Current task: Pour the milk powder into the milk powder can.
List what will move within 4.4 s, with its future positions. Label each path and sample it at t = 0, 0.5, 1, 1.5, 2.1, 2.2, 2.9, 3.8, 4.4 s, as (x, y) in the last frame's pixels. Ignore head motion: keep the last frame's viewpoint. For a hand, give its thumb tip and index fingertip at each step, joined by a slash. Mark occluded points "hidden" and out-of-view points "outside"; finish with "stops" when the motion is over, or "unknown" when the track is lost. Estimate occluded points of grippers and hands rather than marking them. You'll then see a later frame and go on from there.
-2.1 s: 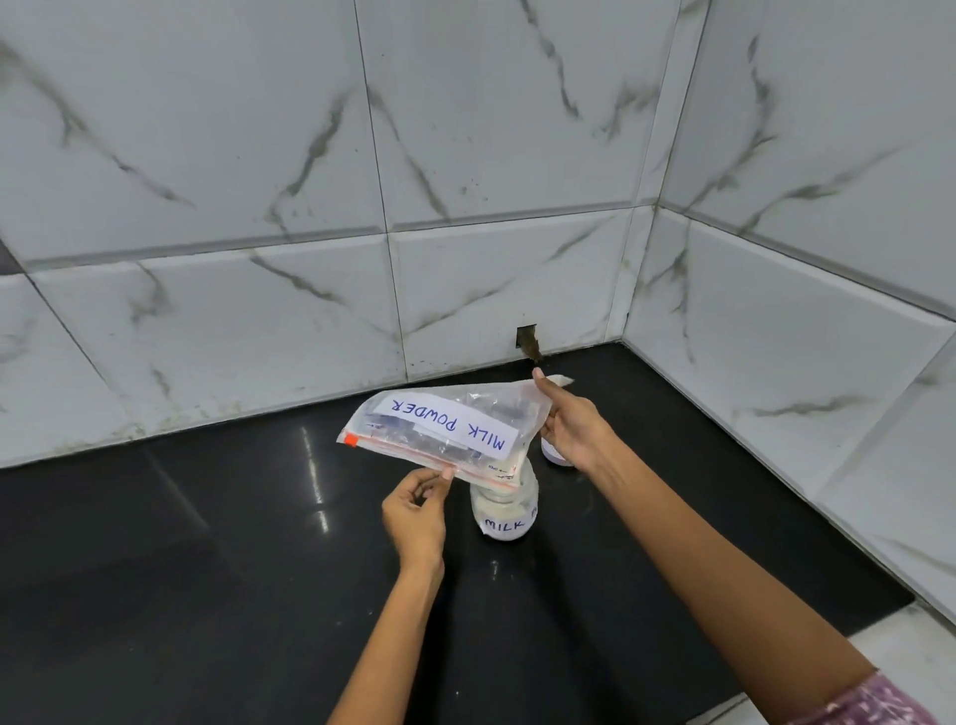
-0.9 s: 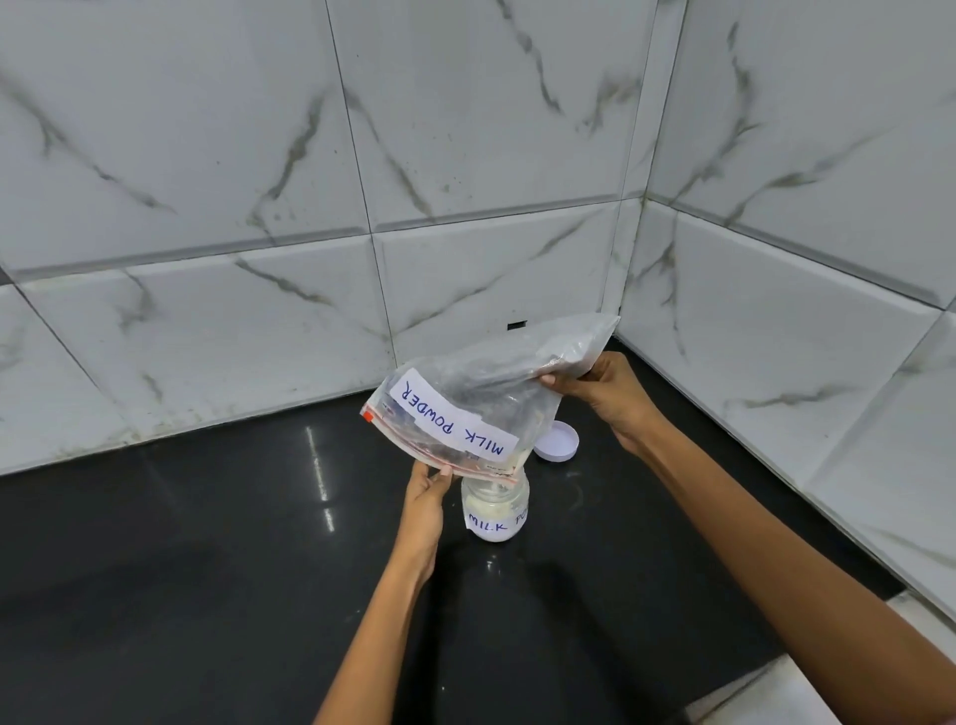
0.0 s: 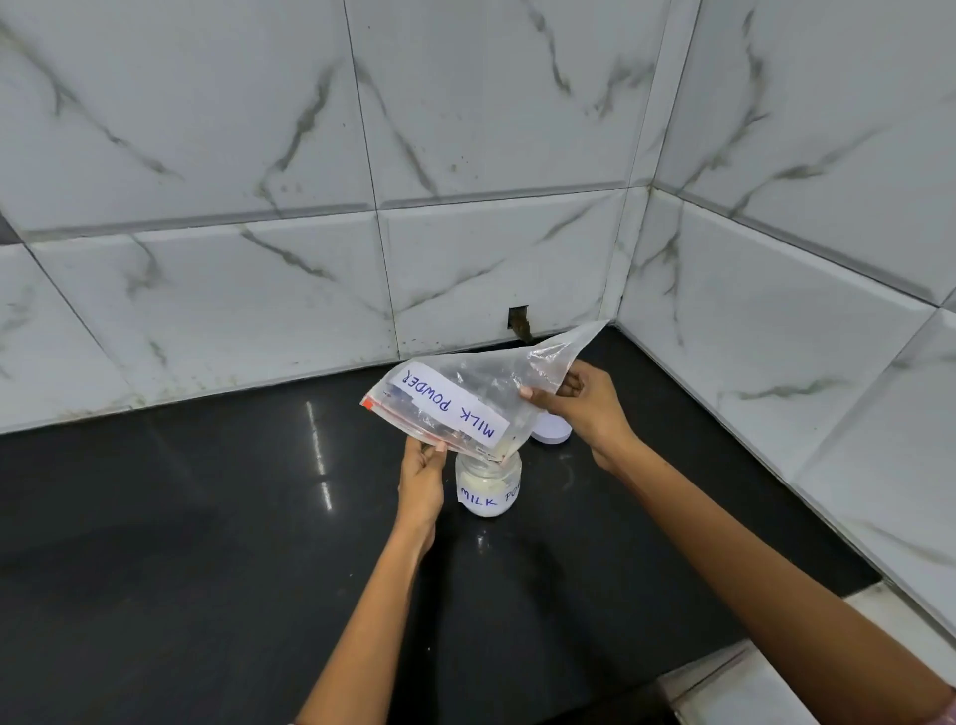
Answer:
clear zip bag labeled MILK POWDER: (475, 396) (459, 404) (462, 411) (468, 409) (450, 404) (447, 406) (444, 409) (439, 409) (434, 409)
left hand: (445, 443)/(441, 421) (441, 442)/(446, 440) (443, 441)/(441, 451) (439, 443)/(442, 457) (436, 446)/(438, 455) (436, 446)/(438, 455) (441, 450)/(445, 459) (441, 446)/(446, 450) (444, 453)/(448, 450)
right hand: (522, 393)/(533, 369) (524, 403)/(530, 385) (519, 400)/(531, 385) (506, 442)/(509, 417) (493, 416)/(502, 407) (497, 413)/(503, 406) (489, 420)/(500, 416) (498, 418)/(506, 412) (494, 430)/(503, 419)

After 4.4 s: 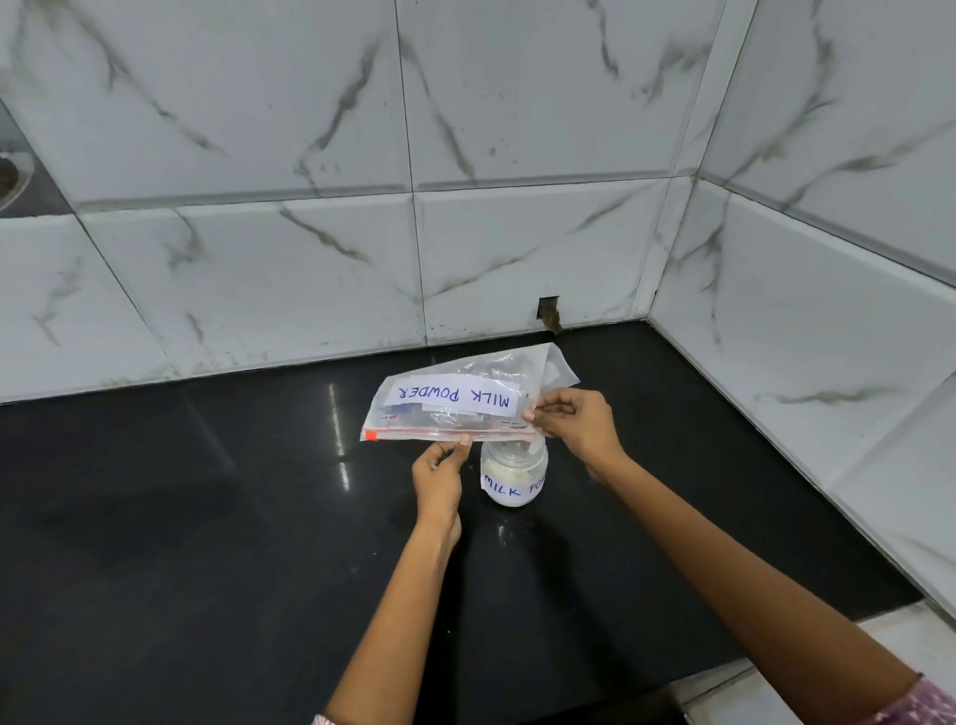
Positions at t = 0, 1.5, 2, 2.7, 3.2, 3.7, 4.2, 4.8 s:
left hand: (472, 439)/(475, 437) (468, 434)/(464, 418) (473, 429)/(473, 433) (471, 423)/(476, 423) (474, 412)/(475, 393) (467, 425)/(470, 407) (468, 426)/(469, 407) (471, 414)/(474, 400)
right hand: (523, 419)/(532, 409) (534, 433)/(532, 408) (531, 406)/(536, 385) (542, 406)/(547, 394) (538, 400)/(538, 389) (534, 423)/(537, 410) (535, 428)/(549, 418) (553, 377)/(568, 351)

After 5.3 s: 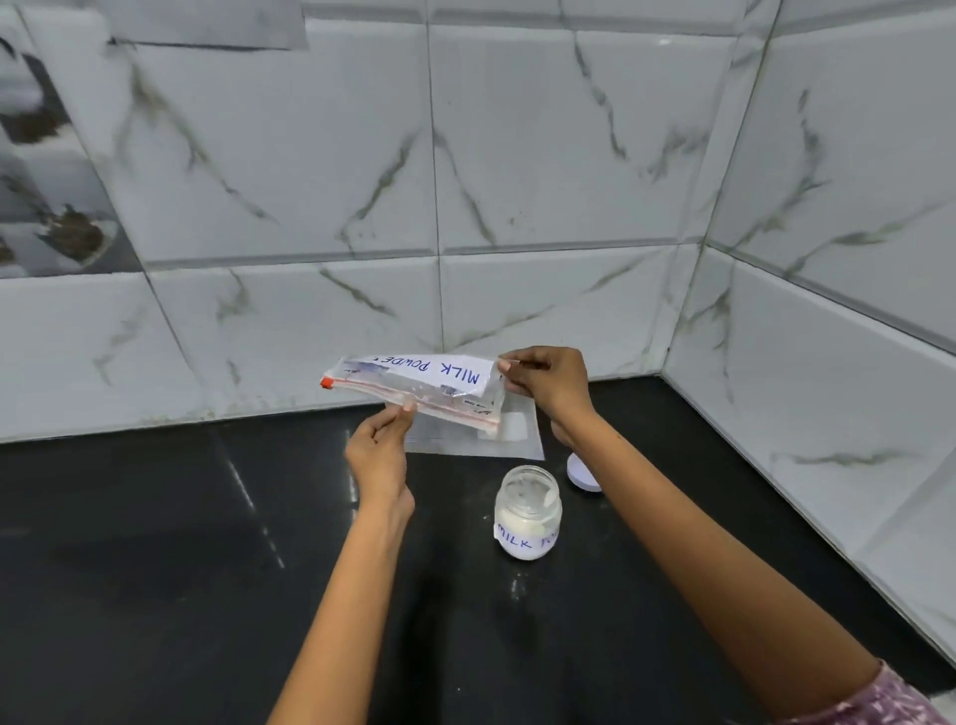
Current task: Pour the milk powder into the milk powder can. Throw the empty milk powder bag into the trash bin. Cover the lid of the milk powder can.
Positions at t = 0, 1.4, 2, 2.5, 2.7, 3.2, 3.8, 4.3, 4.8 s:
clear zip bag labeled MILK POWDER: (436, 401) outside outside outside outside outside hidden hidden hidden
left hand: (414, 406)/(400, 408) outside outside outside outside outside (529, 570)/(521, 553) (550, 507)/(499, 475) (563, 502)/(521, 466)
right hand: (502, 367)/(501, 362) outside outside outside outside outside (583, 537)/(605, 535) (543, 477)/(540, 474) (588, 484)/(592, 474)

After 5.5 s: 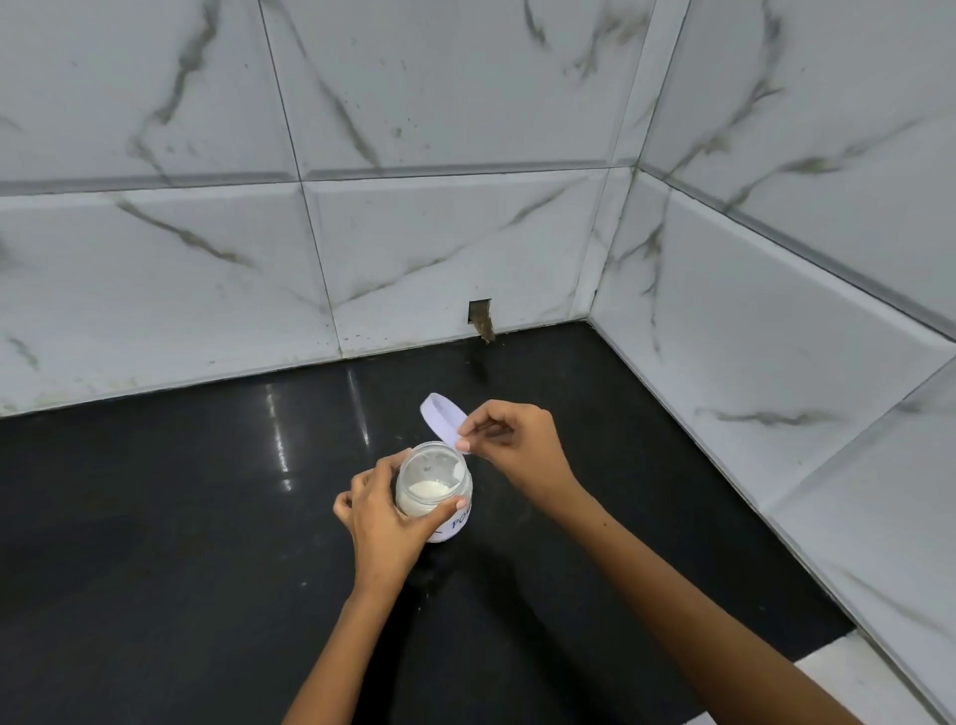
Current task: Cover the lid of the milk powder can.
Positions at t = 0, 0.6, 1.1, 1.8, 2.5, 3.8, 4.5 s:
round pale lavender jar lid: (447, 422) (437, 461) (432, 466) stops
right hand: (456, 445)/(461, 436) (469, 461)/(465, 452) (422, 499)/(427, 433) (392, 482)/(444, 435) (393, 493)/(427, 436) (412, 491)/(450, 441) (404, 492)/(429, 438)

